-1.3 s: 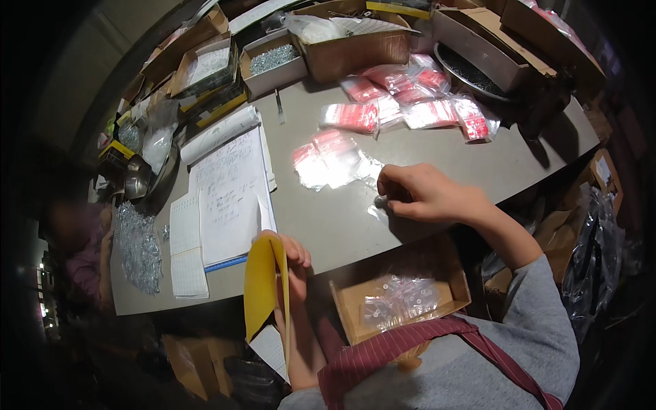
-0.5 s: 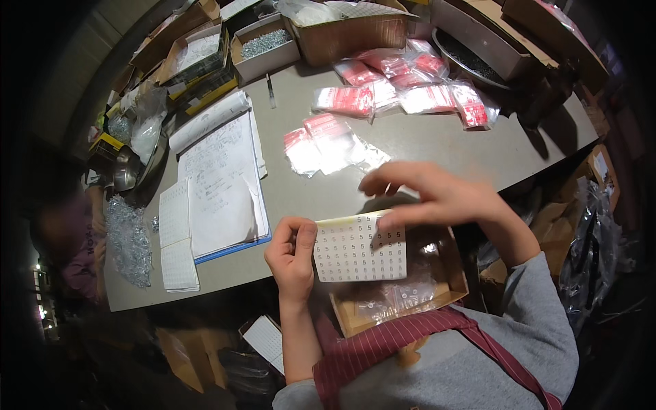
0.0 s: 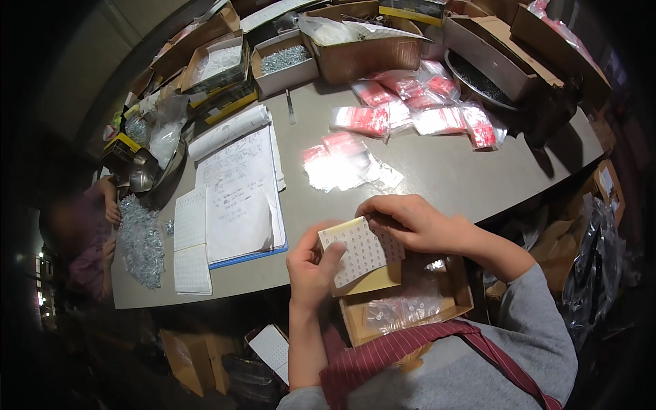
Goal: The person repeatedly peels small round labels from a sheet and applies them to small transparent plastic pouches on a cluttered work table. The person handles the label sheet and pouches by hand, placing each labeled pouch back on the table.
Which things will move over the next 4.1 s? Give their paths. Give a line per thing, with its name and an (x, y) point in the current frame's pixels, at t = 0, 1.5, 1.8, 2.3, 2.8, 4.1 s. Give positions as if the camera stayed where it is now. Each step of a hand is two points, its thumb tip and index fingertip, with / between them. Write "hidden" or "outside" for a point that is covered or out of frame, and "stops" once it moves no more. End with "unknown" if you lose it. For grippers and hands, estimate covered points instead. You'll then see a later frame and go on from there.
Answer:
yellow-backed sheet of round labels: (362, 254) (364, 251) (365, 253) (367, 259) (368, 267) (373, 263)
small clear plastic pouch: hidden hidden (400, 182) (410, 220) hidden hidden
left hand: (340, 240)/(339, 226) (335, 229)/(334, 228) (333, 233)/(334, 232) (331, 240)/(332, 239) (342, 246)/(343, 242) (342, 244)/(340, 242)
right hand: (373, 226)/(365, 215) (372, 155)/(370, 143) (414, 189)/(426, 154) (434, 264)/(429, 231) (394, 244)/(379, 228) (426, 232)/(431, 206)

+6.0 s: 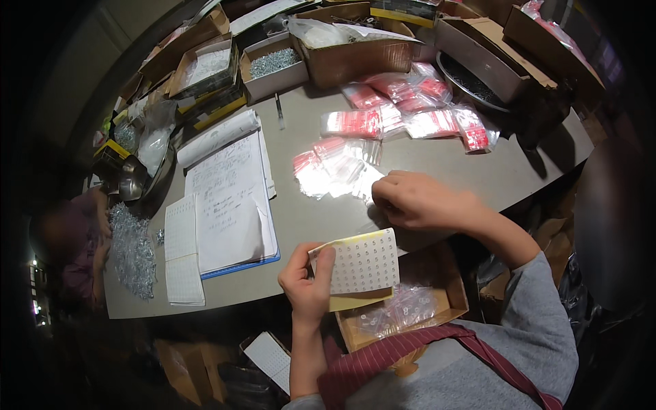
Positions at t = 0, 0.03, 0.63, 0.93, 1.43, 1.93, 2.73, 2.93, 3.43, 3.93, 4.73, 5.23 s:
yellow-backed sheet of round labels: (362, 268) (362, 268) (378, 306) (375, 287) (366, 266) (364, 267) (356, 265) (363, 268) (358, 281) (367, 286) (364, 280) (354, 272)
small clear plastic pouch: (377, 212) (377, 212) (382, 249) hidden hidden hidden hidden hidden hidden hidden hidden hidden
small clear plastic pouch: hidden hidden hidden hidden hidden (382, 199) (399, 235) hidden hidden hidden hidden hidden
small clear plastic pouch: hidden hidden hidden hidden hidden hidden hidden hidden (376, 185) (376, 185) (380, 201) (392, 242)
left hand: (328, 251)/(327, 250) (328, 252)/(328, 250) (365, 280)/(364, 269) (349, 266)/(350, 262) (328, 249)/(327, 248) (330, 247)/(329, 247) (315, 259)/(313, 256) (327, 255)/(325, 253) (329, 252)/(342, 242) (321, 245)/(342, 246) (317, 251)/(329, 259) (300, 253)/(315, 256)
right hand: (387, 214)/(389, 203) (385, 215)/(388, 203) (428, 262)/(426, 239) (408, 264)/(388, 241) (399, 237)/(397, 222) (407, 240)/(396, 223) (405, 216)/(394, 176) (412, 245)/(393, 203) (351, 257)/(340, 239) (347, 256)/(329, 243) (394, 195)/(393, 186) (417, 261)/(381, 208)

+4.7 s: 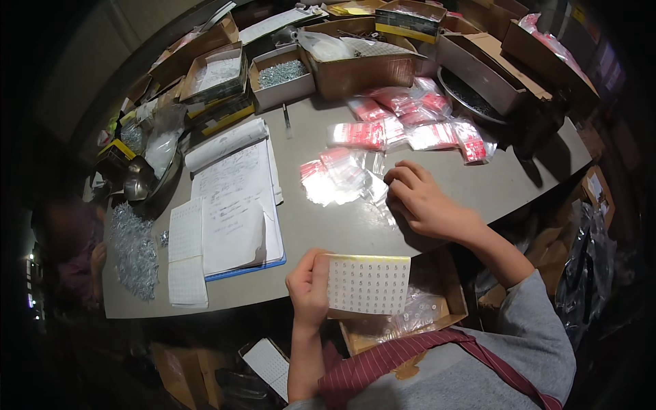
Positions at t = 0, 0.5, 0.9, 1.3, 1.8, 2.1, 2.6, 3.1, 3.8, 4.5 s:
yellow-backed sheet of round labels: (367, 285) (357, 276) (366, 253) (372, 277) (360, 267) (363, 272) (360, 281) (358, 271) (364, 274) (362, 278)
small clear plastic pouch: (382, 209) (395, 246) hidden hidden hidden hidden hidden hidden hidden hidden
small clear plastic pouch: hidden hidden hidden hidden hidden (377, 188) (377, 188) (391, 196) (408, 205) (407, 237)
left hand: (322, 256)/(333, 264) (306, 257)/(320, 261) (300, 256)/(322, 242) (331, 268)/(339, 257) (343, 261)/(329, 238) (341, 261)/(335, 245) (339, 256)/(337, 254) (332, 251)/(330, 251) (333, 255)/(331, 255) (330, 261)/(329, 259)
right hand: (395, 204)/(394, 195) (418, 265)/(384, 214) (393, 231)/(372, 216) (397, 246)/(366, 241) (402, 259)/(371, 234) (372, 249)/(365, 241) (377, 260)/(358, 239) (373, 203)/(368, 192) (423, 208)/(423, 197) (402, 223)/(403, 225)

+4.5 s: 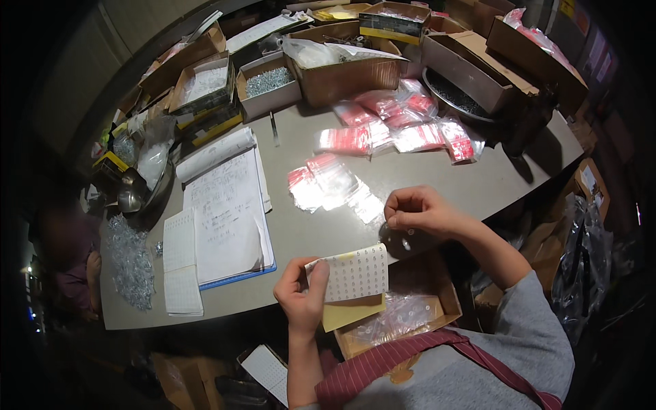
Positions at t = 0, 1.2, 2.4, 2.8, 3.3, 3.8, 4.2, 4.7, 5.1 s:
yellow-backed sheet of round labels: (354, 281) (352, 276) (359, 272) (355, 286) (359, 279) (359, 276) (357, 275) (352, 275) (367, 283)
small clear plastic pouch: hidden hidden hidden hidden hidden (366, 211) (368, 215) (354, 233) (341, 250)
small clear plastic pouch: hidden hidden hidden hidden hidden hidden hidden (353, 180) (363, 204)
left hand: (321, 265)/(320, 264) (315, 260)/(318, 251) (319, 261)/(321, 257) (321, 257)/(322, 263) (318, 254)/(319, 260) (318, 258)/(320, 262) (315, 259)/(316, 262) (305, 263)/(307, 262) (332, 265)/(331, 264)
right hand: (392, 226)/(393, 228) (385, 214)/(390, 189) (376, 246)/(362, 228) (355, 260)/(335, 243) (354, 252)/(340, 246) (388, 217)/(387, 208) (379, 211)/(380, 195) (367, 201)/(362, 182) (384, 211)/(379, 202)

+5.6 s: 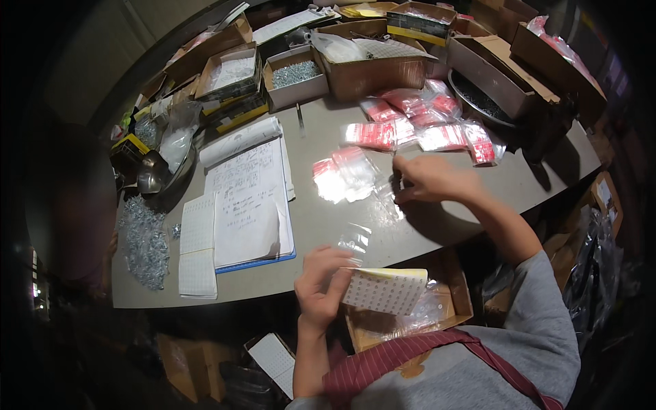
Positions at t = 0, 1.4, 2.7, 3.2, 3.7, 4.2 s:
yellow-backed sheet of round labels: (384, 291) (346, 282) (384, 297) (342, 276) (335, 275) (336, 274)
left hand: (346, 270)/(347, 267) (300, 259)/(303, 266) (353, 247)/(357, 251) (294, 239)/(304, 245) (287, 244)/(298, 247) (285, 245)/(297, 247)
right hand: (399, 198)/(400, 173) (382, 264)/(358, 203) (376, 264)/(368, 251) (416, 216)/(416, 201) (384, 205)/(385, 194) (403, 253)/(402, 222)

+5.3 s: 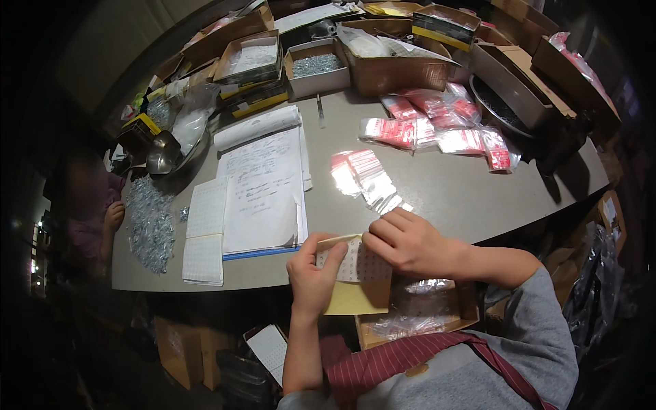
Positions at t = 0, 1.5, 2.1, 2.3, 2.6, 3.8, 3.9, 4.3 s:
left hand: (342, 245)/(337, 243) (319, 243)/(314, 243) (325, 248)/(321, 246) (328, 249)/(323, 248) (328, 247)/(323, 246) (323, 244)/(319, 243) stops
right hand: (381, 255)/(377, 244) (415, 214)/(413, 203) (400, 241)/(400, 224) (379, 236)/(375, 222) (384, 235)/(373, 222) (409, 216)/(414, 204) (415, 220)/(423, 204) (403, 210)/(407, 198)

